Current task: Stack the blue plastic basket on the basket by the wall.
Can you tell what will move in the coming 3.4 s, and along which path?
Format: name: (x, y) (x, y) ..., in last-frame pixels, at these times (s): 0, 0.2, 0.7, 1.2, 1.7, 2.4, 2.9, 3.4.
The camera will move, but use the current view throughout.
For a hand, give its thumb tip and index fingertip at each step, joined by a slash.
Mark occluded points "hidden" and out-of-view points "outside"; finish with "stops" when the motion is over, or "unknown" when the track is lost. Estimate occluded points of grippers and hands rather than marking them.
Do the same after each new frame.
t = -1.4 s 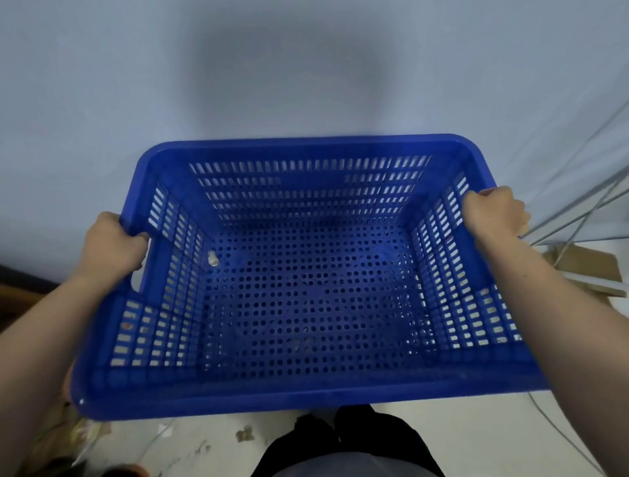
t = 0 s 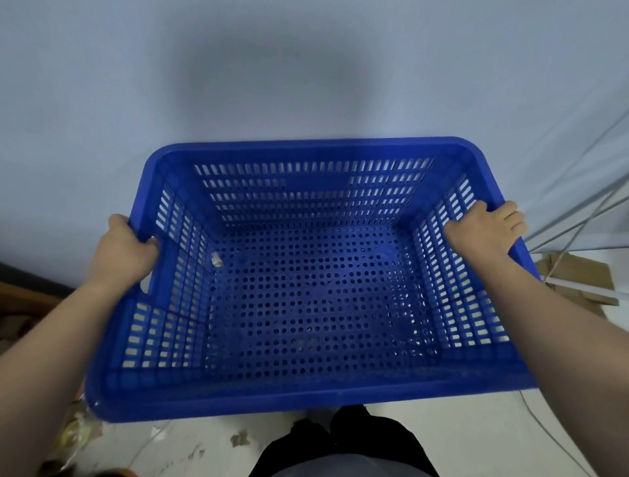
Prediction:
blue plastic basket: (314, 279) (314, 277) (313, 280) (314, 281) (327, 297) (341, 320) (333, 322) (334, 330)
left hand: (156, 238)/(134, 233) (154, 235)/(137, 227) (181, 247)/(184, 224) (197, 240)/(190, 225) (293, 350)/(280, 342) (270, 351)/(257, 338) (274, 355)/(262, 332) (258, 412)/(251, 376)
right hand: (460, 227)/(477, 225) (459, 224)/(475, 223) (453, 236)/(467, 214) (448, 248)/(456, 237) (364, 332)/(371, 327) (383, 347)/(397, 370) (391, 349)/(400, 374) (398, 385)/(398, 397)

